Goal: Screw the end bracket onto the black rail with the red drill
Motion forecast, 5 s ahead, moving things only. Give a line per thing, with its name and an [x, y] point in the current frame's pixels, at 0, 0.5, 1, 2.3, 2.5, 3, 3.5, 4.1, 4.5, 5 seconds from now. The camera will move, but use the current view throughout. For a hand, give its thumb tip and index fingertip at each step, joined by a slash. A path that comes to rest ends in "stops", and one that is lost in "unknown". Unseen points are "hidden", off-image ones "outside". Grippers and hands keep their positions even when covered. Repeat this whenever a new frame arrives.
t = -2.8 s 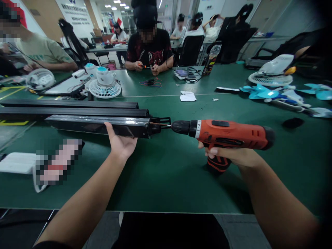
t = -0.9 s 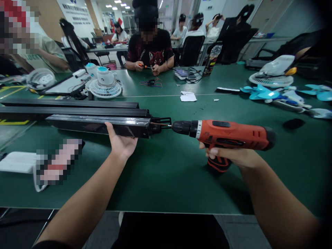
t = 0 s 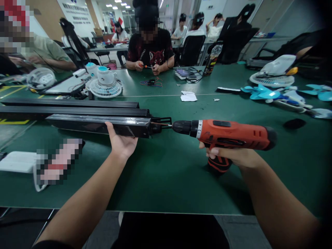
right hand: [205, 149]/[201, 144] [205, 150]/[202, 144] [205, 150]/[202, 143] [207, 152]/[198, 142] [207, 153]/[195, 141] [208, 157]/[195, 133] [210, 158]/[201, 145] [209, 156]/[197, 124] [219, 165]/[202, 149] [213, 159]/[200, 145]

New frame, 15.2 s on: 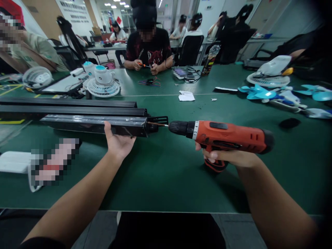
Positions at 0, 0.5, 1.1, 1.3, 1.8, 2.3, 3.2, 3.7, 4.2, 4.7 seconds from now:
left hand: [104, 118]/[121, 114] [102, 118]/[121, 112] [97, 121]/[120, 112] stops

